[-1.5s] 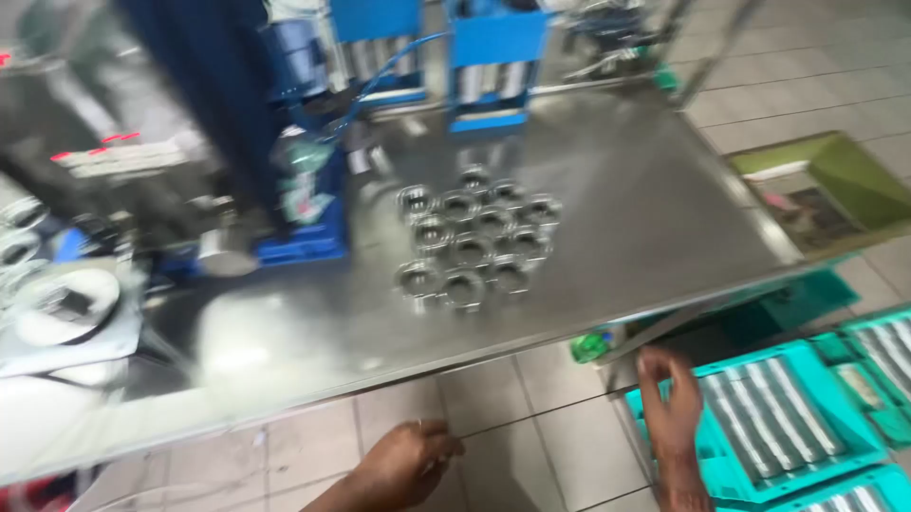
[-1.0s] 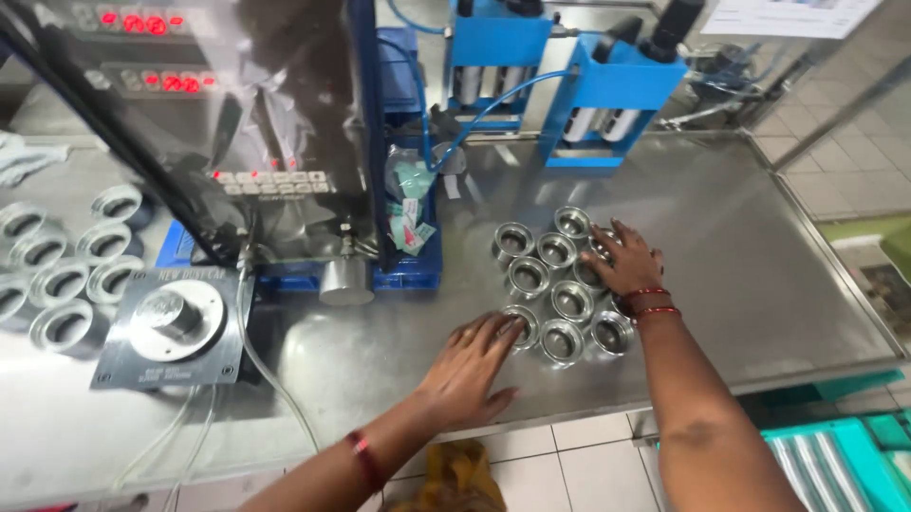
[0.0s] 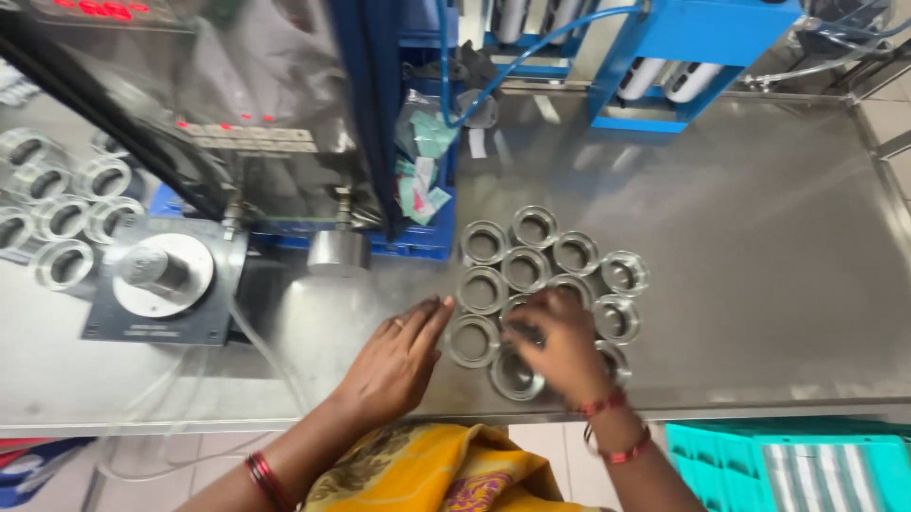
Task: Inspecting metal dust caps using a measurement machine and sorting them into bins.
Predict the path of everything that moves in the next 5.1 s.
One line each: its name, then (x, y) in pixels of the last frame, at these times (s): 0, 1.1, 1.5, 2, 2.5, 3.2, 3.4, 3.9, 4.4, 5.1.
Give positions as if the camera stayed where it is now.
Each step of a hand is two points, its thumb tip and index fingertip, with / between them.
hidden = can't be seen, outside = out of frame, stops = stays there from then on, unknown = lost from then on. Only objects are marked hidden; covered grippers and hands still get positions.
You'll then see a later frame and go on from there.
metal dust cap: (473, 340) (277, 284) (291, 265) (276, 271) (236, 317) (41, 274) (51, 265) stops
metal dust cap: (483, 292) (483, 292) (483, 292) (483, 292) (483, 292) (483, 292) (474, 288) (402, 313) (366, 261) (377, 265)
metal dust cap: (524, 319) (485, 316) stops
left hand: (433, 354)/(444, 298) (49, 379)/(53, 375) (51, 379)/(56, 375) (36, 369)/(34, 365) (1, 363)/(1, 355) (1, 353)/(3, 343) (14, 334)/(10, 318) (38, 325)/(30, 306) (14, 334)/(14, 316) (68, 241)/(14, 161)
right hand: (506, 338)/(510, 319) (278, 292)/(337, 279) (289, 269)/(355, 266) (297, 271)/(359, 255) (282, 305)/(299, 295) (110, 318)/(137, 246) (396, 307)/(437, 285) (322, 316)/(377, 299) (275, 265)/(333, 264) (335, 273)/(357, 267)

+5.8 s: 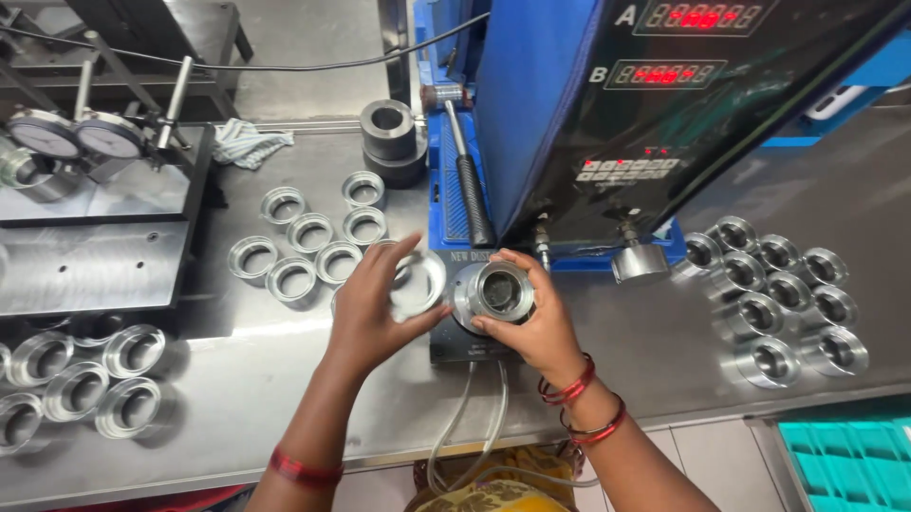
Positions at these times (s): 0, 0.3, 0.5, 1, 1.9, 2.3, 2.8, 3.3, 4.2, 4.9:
metal dust cap: (413, 284) (392, 371) (390, 341) (349, 337) (289, 354) stops
metal dust cap: (498, 293) (484, 287) (487, 295) (489, 287) (489, 287) (488, 292) (484, 289) (397, 269) (398, 252) (398, 252)
metal dust cap: (767, 361) (767, 361) (767, 361) (735, 364) (638, 274) (632, 272) (636, 322) (505, 285) (487, 291) (487, 291)
metal dust cap: (756, 313) (756, 313) (756, 313) (756, 313) (756, 313) (756, 313) (756, 313) (756, 313) (706, 355) (653, 270)
metal dust cap: (360, 302) (360, 302) (358, 303) (300, 308) (245, 328) stops
left hand: (452, 313)/(420, 235) (418, 397)/(403, 332) (418, 354)/(400, 283) (370, 357)/(356, 315) (385, 326)/(386, 309) (517, 321)/(487, 244) (497, 324)/(493, 245) (429, 287)/(398, 232) (387, 276)/(397, 252) (348, 275)/(354, 264)
right hand: (475, 321)/(501, 253) (465, 315)/(485, 255) (487, 342)/(512, 270) (704, 370)/(756, 359) (669, 278)/(667, 279) (662, 280)/(659, 272) (644, 315)/(632, 300) (481, 316)/(501, 249) (678, 362)/(742, 334) (640, 274)/(687, 266)

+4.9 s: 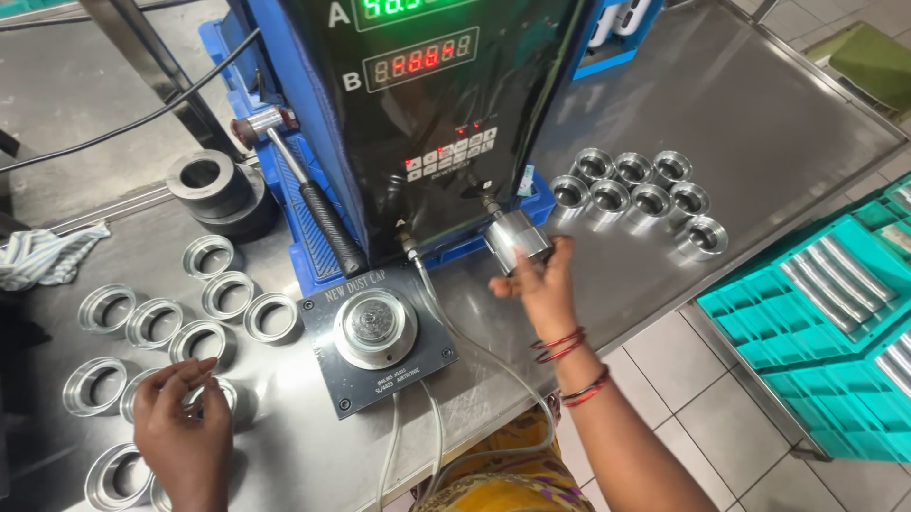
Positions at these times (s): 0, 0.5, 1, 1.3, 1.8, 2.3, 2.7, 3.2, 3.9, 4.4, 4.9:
metal dust cap: (373, 324) (373, 324) (377, 328) (280, 327) (292, 392) (255, 372) (247, 370) stops
metal dust cap: (517, 242) (509, 249) (525, 325) (383, 325) (369, 334) (369, 334) (369, 334) (369, 334) (369, 334) (362, 326) (275, 436)
metal dust cap: (569, 192) (569, 192) (569, 192) (569, 192) (569, 192) (571, 265) (517, 264) (515, 247) (507, 245) (504, 304) (363, 340)
left hand: (212, 382)/(213, 367) (345, 354)/(322, 323) (393, 358)/(349, 294) (324, 347)/(247, 298) (323, 408)/(281, 362) (270, 385)/(258, 340) (268, 379)/(261, 350) (273, 381)/(275, 357) (321, 355)/(311, 334) (388, 351)/(345, 286) (318, 437)/(261, 397)
right hand: (503, 253)/(544, 226) (539, 249)/(514, 260) (541, 328)/(525, 298) (377, 366)/(370, 283) (455, 320)/(457, 288) (560, 278)/(580, 244) (499, 293)/(540, 251) (493, 275)/(538, 240) (516, 255)/(536, 236) (523, 296)/(507, 274) (360, 376)/(350, 307)

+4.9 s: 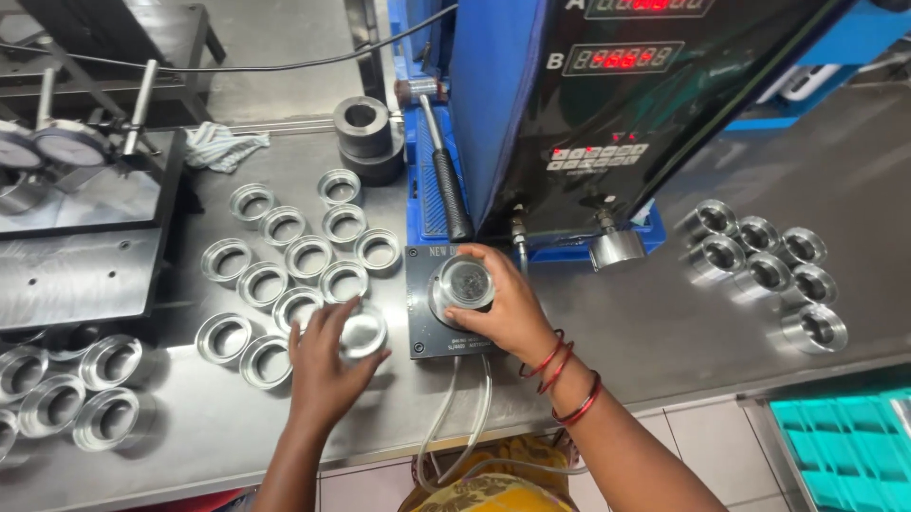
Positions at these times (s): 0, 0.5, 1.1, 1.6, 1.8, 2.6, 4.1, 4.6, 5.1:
metal dust cap: (359, 334) (328, 340) (328, 340) (328, 340) (328, 340) (328, 340) (242, 364) (252, 357) (252, 357)
metal dust cap: (465, 283) (482, 273) (482, 273) (482, 273) (482, 273) (476, 266) (312, 331) (303, 333) (303, 333)
metal dust cap: (722, 255) (726, 255) (626, 273) (625, 252) (623, 250) (577, 306) (471, 275) stops
metal dust cap: (766, 272) (766, 272) (766, 272) (766, 272) (766, 272) (766, 272) (691, 311) (633, 254) (627, 248)
left hand: (389, 353)/(358, 298) (360, 327)/(356, 287) (384, 296)/(390, 271) (373, 296)/(382, 276) (404, 289)/(397, 258) (496, 300)/(468, 216) (336, 353)/(317, 301) (388, 323)/(385, 295) (399, 313)/(396, 290)
right hand: (448, 313)/(462, 251) (704, 282)/(742, 252) (596, 288)/(660, 263) (643, 260)/(633, 266) (644, 259)/(660, 246) (570, 330)/(573, 265) (665, 315)/(707, 297) (599, 275)/(663, 262) (663, 257)/(640, 253)

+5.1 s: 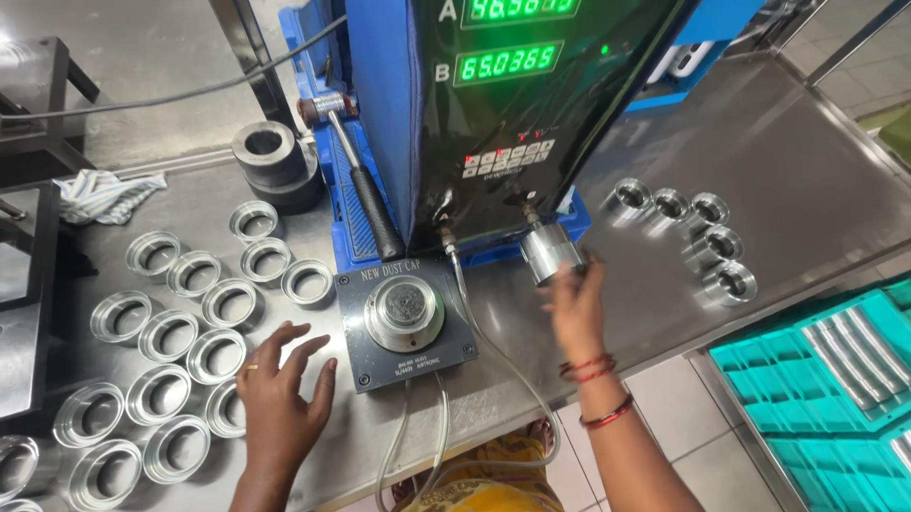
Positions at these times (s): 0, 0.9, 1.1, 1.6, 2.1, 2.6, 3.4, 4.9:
metal dust cap: (404, 309) (405, 309) (352, 286) (310, 357) (263, 330) stops
metal dust cap: (551, 253) (545, 331) (431, 316) (398, 311) (398, 311) (398, 311) (398, 311) (318, 376)
metal dust cap: (631, 195) (631, 195) (631, 195) (631, 195) (628, 227) (571, 287) (539, 252) (393, 312)
left hand: (332, 367)/(326, 343) (427, 335)/(393, 266) (388, 309)/(332, 245) (334, 375)/(306, 333) (301, 363)/(314, 323) (299, 363)/(318, 327) (321, 354)/(343, 319) (343, 398)/(317, 346)
right hand: (583, 258)/(565, 255) (549, 338)/(543, 295) (418, 354)/(423, 270) (460, 330)/(462, 289) (619, 256)/(635, 226) (545, 305)/(580, 270) (526, 275)/(582, 233) (425, 343)/(439, 273)

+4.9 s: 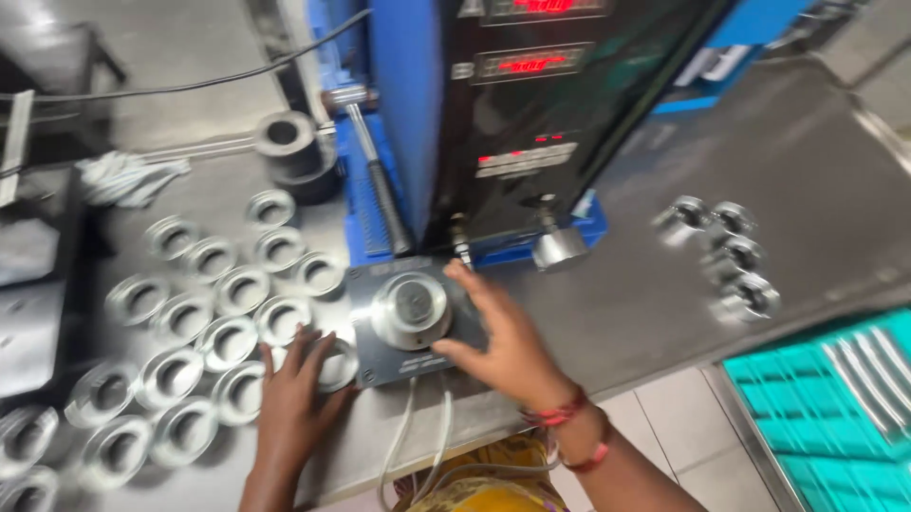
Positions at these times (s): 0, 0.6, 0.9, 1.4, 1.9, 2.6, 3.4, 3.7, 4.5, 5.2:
metal dust cap: (330, 364) (333, 318) stops
metal dust cap: (414, 306) (414, 306) (414, 306) (414, 306) (414, 306) (368, 300) (290, 363) (300, 360) stops
metal dust cap: (688, 215) (662, 274) (614, 291) (559, 258) (557, 257) (452, 314) (411, 305) stops
metal dust cap: (752, 296) (752, 296) (752, 296) (752, 296) (752, 296) (752, 296) (745, 289) (685, 307) (601, 311) (569, 257)
left hand: (355, 388)/(330, 335) (295, 339)/(281, 299) (305, 327)/(261, 279) (284, 343)/(243, 294) (367, 319)/(354, 280) (410, 325)/(356, 250) (316, 380)/(297, 340) (321, 346)/(308, 316) (304, 353)/(300, 331) (314, 351)/(310, 332)
right hand: (440, 337)/(457, 268) (646, 284)/(683, 266) (591, 306)/(615, 275) (541, 275)/(586, 257) (586, 266)/(579, 260) (435, 350)/(448, 270) (712, 283)/(789, 288) (662, 299)/(703, 289) (582, 318)/(602, 290) (589, 257)/(579, 264)

